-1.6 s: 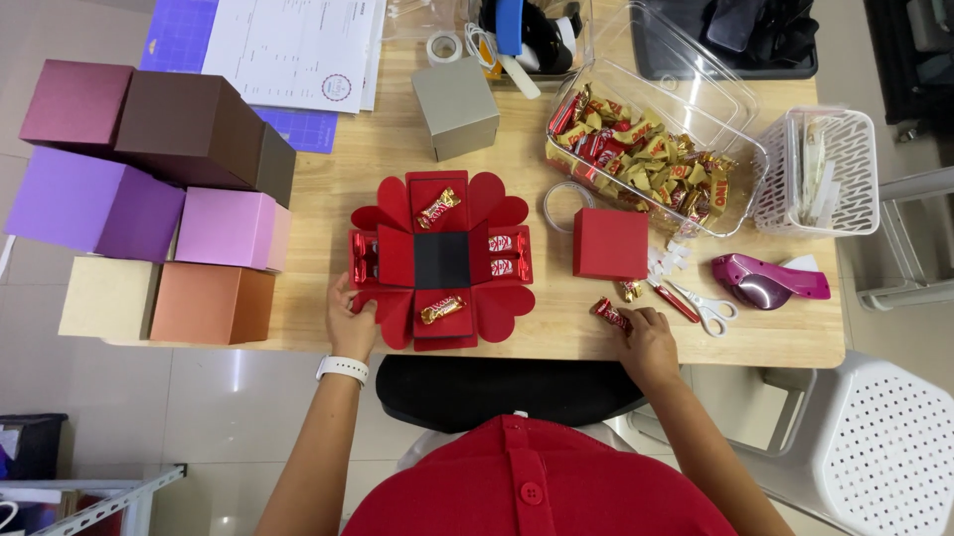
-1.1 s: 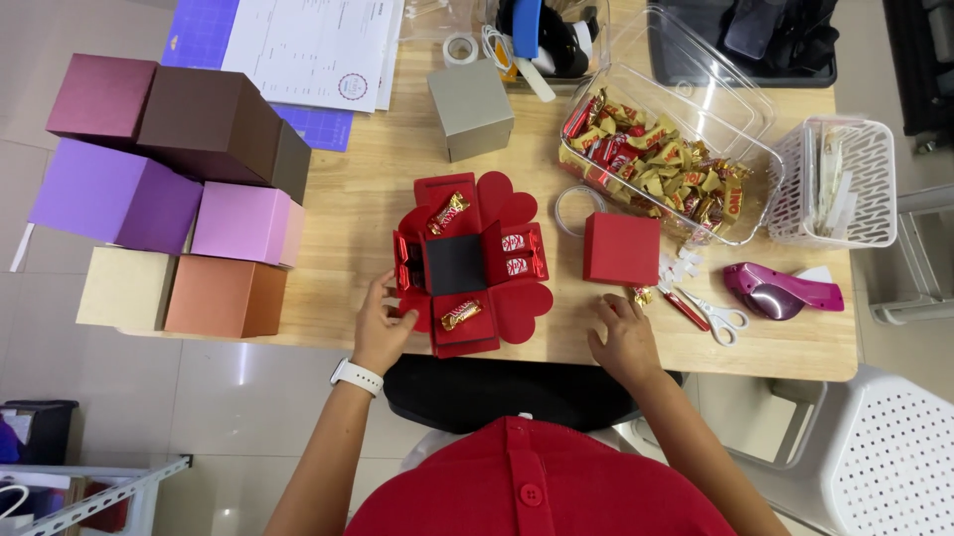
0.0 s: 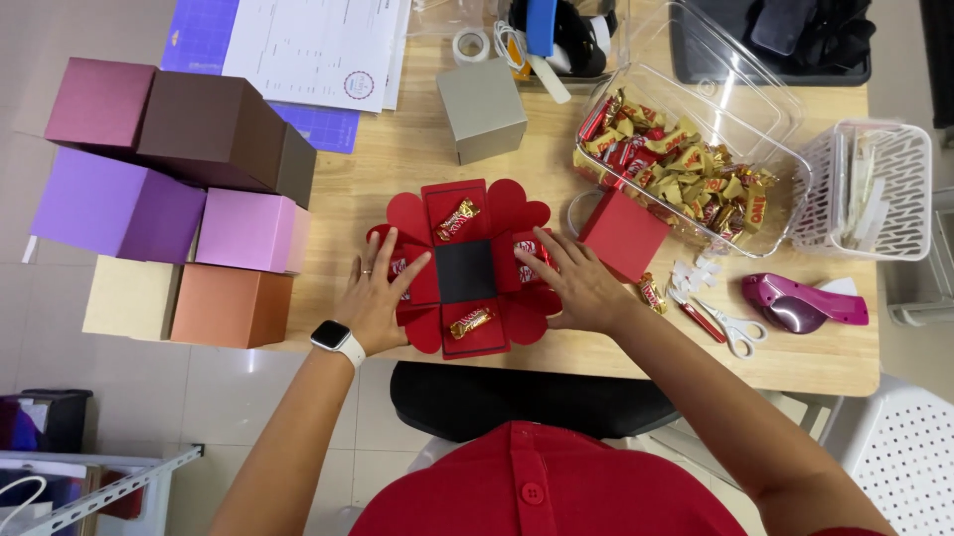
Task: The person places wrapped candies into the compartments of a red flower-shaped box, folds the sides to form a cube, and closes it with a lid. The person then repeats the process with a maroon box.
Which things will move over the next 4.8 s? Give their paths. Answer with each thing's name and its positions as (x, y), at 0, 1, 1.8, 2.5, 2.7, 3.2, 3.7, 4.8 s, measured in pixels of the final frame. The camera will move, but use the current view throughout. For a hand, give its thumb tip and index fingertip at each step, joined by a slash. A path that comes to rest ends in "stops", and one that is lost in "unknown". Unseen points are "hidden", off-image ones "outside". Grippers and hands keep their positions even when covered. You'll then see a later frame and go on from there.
left hand: (416, 334)/(424, 254) (383, 317)/(373, 220) (440, 315)/(440, 213) (391, 339)/(376, 246) (394, 351)/(381, 264) (417, 376)/(419, 327) (403, 336)/(399, 293) (390, 285)/(389, 252)
right hand: (552, 321)/(517, 251) (562, 312)/(531, 215) (525, 308)/(502, 212) (563, 320)/(538, 238) (558, 344)/(535, 276) (543, 373)/(534, 319) (560, 310)/(551, 280) (553, 293)/(534, 262)

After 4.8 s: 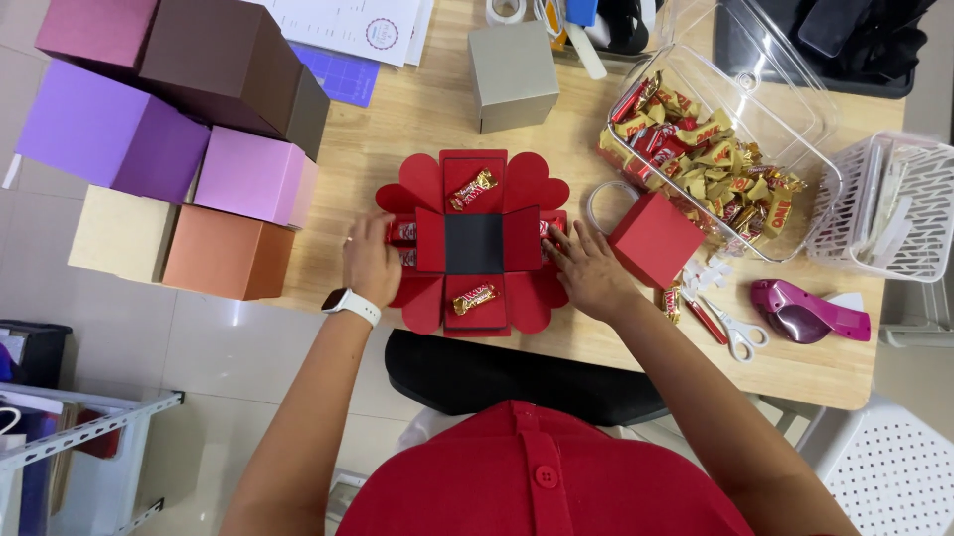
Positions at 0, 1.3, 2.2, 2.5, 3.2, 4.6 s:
left hand: (394, 250)/(396, 217) (477, 283)/(480, 239) (456, 339)/(465, 285) (469, 276)/(458, 268) (448, 290)/(427, 242) (411, 288)/(395, 187)
right hand: (560, 277)/(543, 243) (506, 202)/(493, 193) (526, 346)/(516, 324) (509, 346)/(498, 319) (541, 309)/(539, 280) (560, 285)/(543, 199)

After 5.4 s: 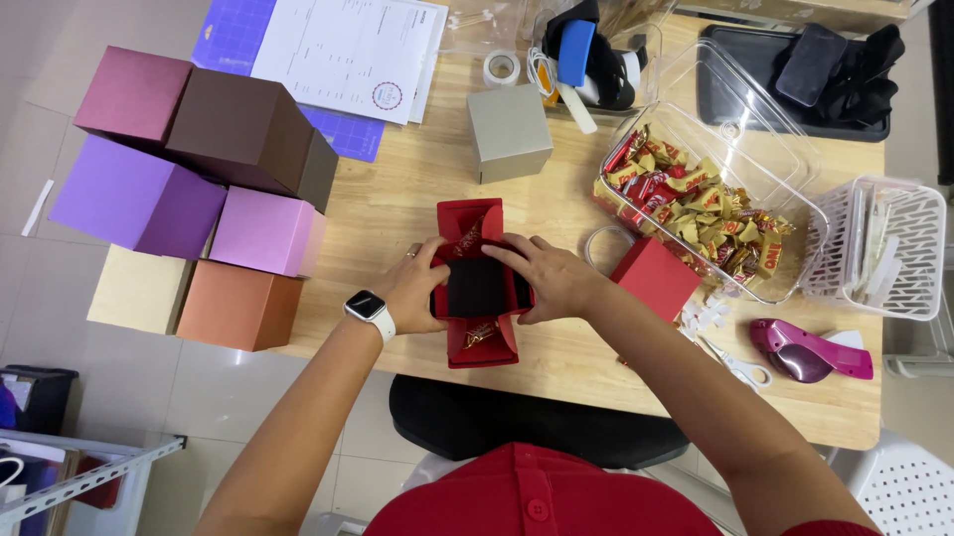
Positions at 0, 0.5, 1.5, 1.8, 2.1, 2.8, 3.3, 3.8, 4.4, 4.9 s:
red flower-shaped folding box: (477, 284) (477, 284) (480, 289) (477, 280) (477, 274) (486, 301) (480, 296) (495, 308) (493, 311) (485, 317)
left hand: (446, 330)/(439, 289) (444, 325)/(447, 290) (463, 317)/(462, 285) (453, 307)/(437, 215) (457, 291)/(450, 228) (488, 367)/(435, 267) (489, 340)/(441, 268) (487, 358)/(515, 288) (489, 356)/(516, 297) (488, 359)/(510, 300)
right hand: (525, 326)/(490, 251) (525, 322)/(518, 275) (507, 309)/(508, 284) (504, 294)/(503, 264) (498, 286)/(501, 260) (504, 284)/(496, 248) (508, 326)/(512, 276) (531, 357)/(521, 294) (602, 319)/(631, 270) (628, 326)/(659, 280)

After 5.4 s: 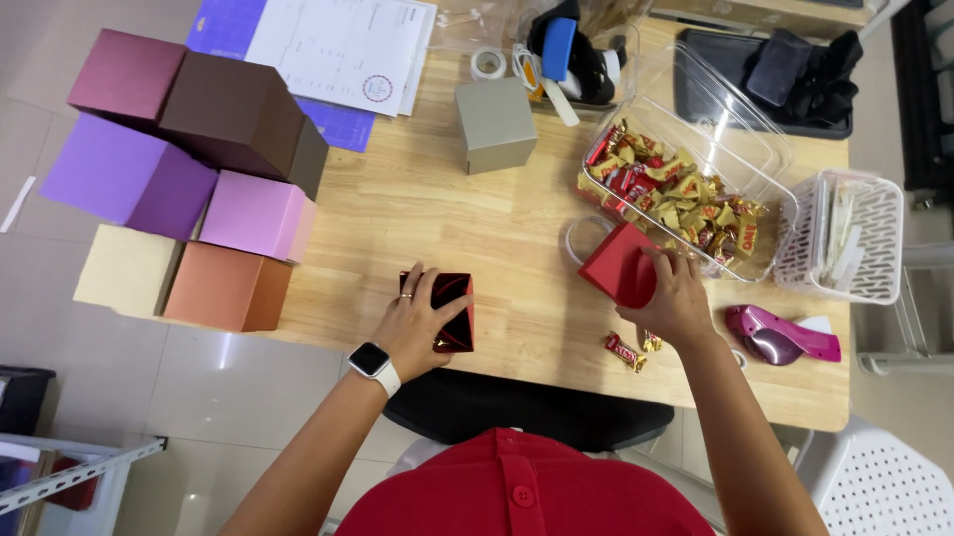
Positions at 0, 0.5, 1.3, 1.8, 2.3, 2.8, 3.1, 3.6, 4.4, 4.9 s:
red flower-shaped folding box: (444, 311) (454, 329) (424, 303) (443, 305) (444, 305) (442, 307) (441, 310) (453, 309) (492, 303) (473, 270)
red square lid: (622, 265) (462, 290) (457, 297) (460, 295) (460, 292) (458, 295) (453, 299) (455, 301) (490, 297) (472, 261)
left hand: (447, 355)/(468, 298) (472, 348)/(459, 280) (459, 351)/(416, 254) (476, 342)/(428, 258) (481, 343)/(430, 257) (479, 342)/(427, 255) (474, 345)/(425, 258) (463, 308)/(442, 260) (487, 344)/(485, 269) (483, 313)/(448, 236)
right hand: (613, 311)/(644, 249) (484, 340)/(470, 259) (483, 352)/(469, 256) (478, 343)/(468, 252) (481, 341)/(470, 250) (481, 343)/(468, 252) (479, 346)/(462, 260) (473, 343)/(455, 266) (569, 361)/(574, 326) (626, 364)/(638, 334)

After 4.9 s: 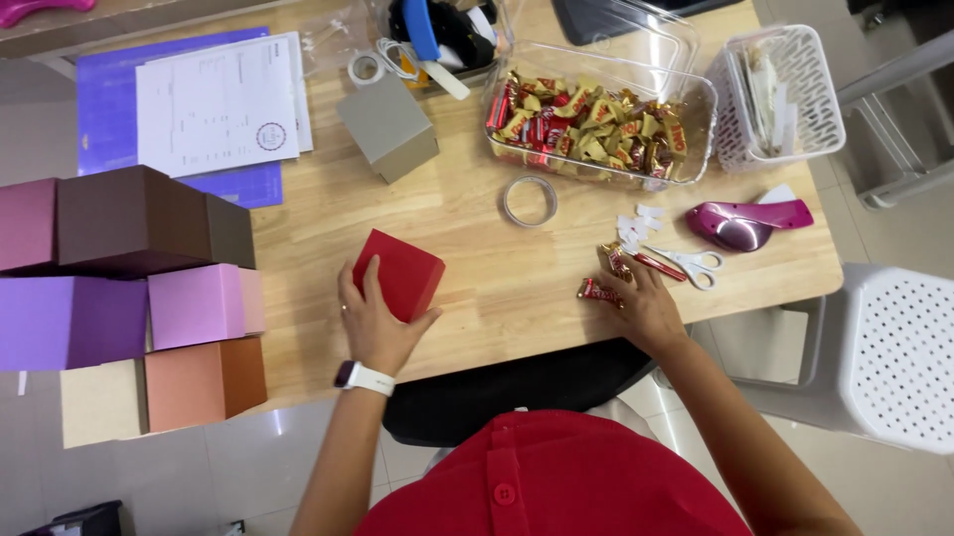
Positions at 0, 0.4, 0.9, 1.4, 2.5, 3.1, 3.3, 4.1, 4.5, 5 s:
red flower-shaped folding box: (401, 280) (394, 279) (333, 245) (281, 161) (286, 167) stops
red square lid: (396, 272) (392, 272) (326, 235) (272, 148) stops
maroon folding box: (30, 247) (30, 247) (30, 247) (30, 247) (30, 247) (30, 247) (30, 247) (30, 247) (30, 247) (18, 225)
maroon square lid: (25, 225) (25, 225) (25, 225) (25, 225) (25, 225) (25, 225) (25, 225) (25, 225) (25, 225) outside
copper orange cube box: (204, 384) (204, 384) (204, 384) (204, 384) (202, 378) (242, 388) (229, 380) stops
gold wrapped Twix candy: (599, 292) (598, 273) (589, 269) (587, 266) (586, 271) (593, 271) (594, 271) (602, 271) stops
left hand: (437, 313)/(373, 255) (428, 310)/(349, 278) (373, 259)/(287, 251) (327, 168)/(232, 168) (254, 389)/(159, 415) (286, 401)/(210, 431) (265, 400)/(185, 420) (69, 409)/outside (27, 255)/outside (43, 234)/outside
right hand: (602, 305)/(602, 273) (591, 285)/(597, 253) (585, 282)/(591, 247) (584, 281)/(593, 248) (583, 278)/(586, 245) (590, 281)/(588, 247) (590, 281)/(589, 248) (609, 282)/(603, 242) stops

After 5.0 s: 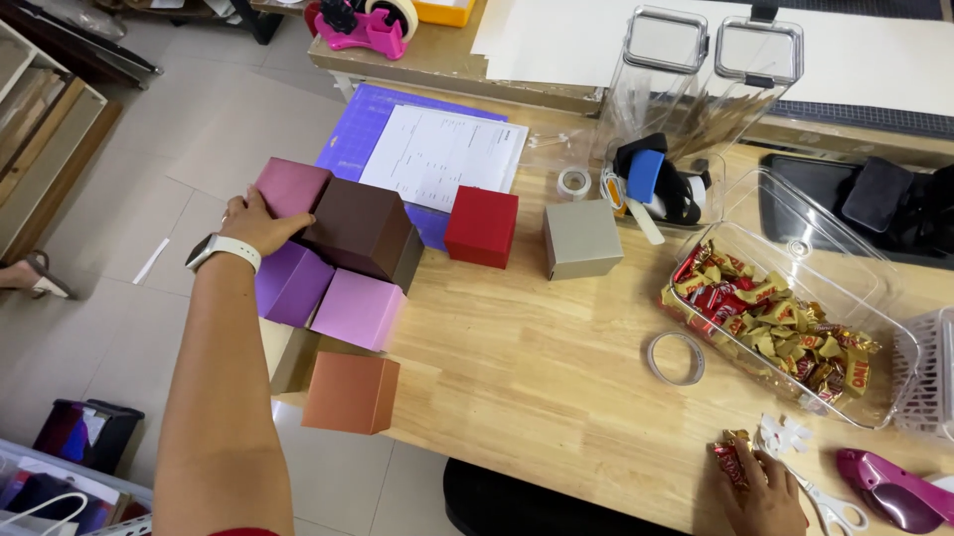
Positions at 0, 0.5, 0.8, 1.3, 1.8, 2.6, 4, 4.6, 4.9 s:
maroon folding box: (295, 201) (290, 191) (307, 169) (600, 443) (598, 459) (617, 431) (573, 431) (578, 434) (575, 442)
maroon square lid: (291, 186) (274, 174) (312, 130) (608, 436) (612, 436) (506, 369) stops
left hand: (310, 217)/(252, 188) (305, 216)/(216, 172) (344, 216)/(242, 134) (577, 478)/(593, 390) (586, 483)/(562, 378) (544, 479)/(541, 458) (525, 454)/(500, 373) (566, 468)/(528, 403) (559, 473)/(521, 391)
right hand: (721, 479)/(739, 438) (722, 481)/(739, 438) (721, 475)/(739, 435) (614, 500)/(606, 403) (622, 479)/(602, 383) (513, 398)/(529, 333) (603, 475)/(620, 421) (682, 462)/(703, 450) (727, 484)/(736, 469)

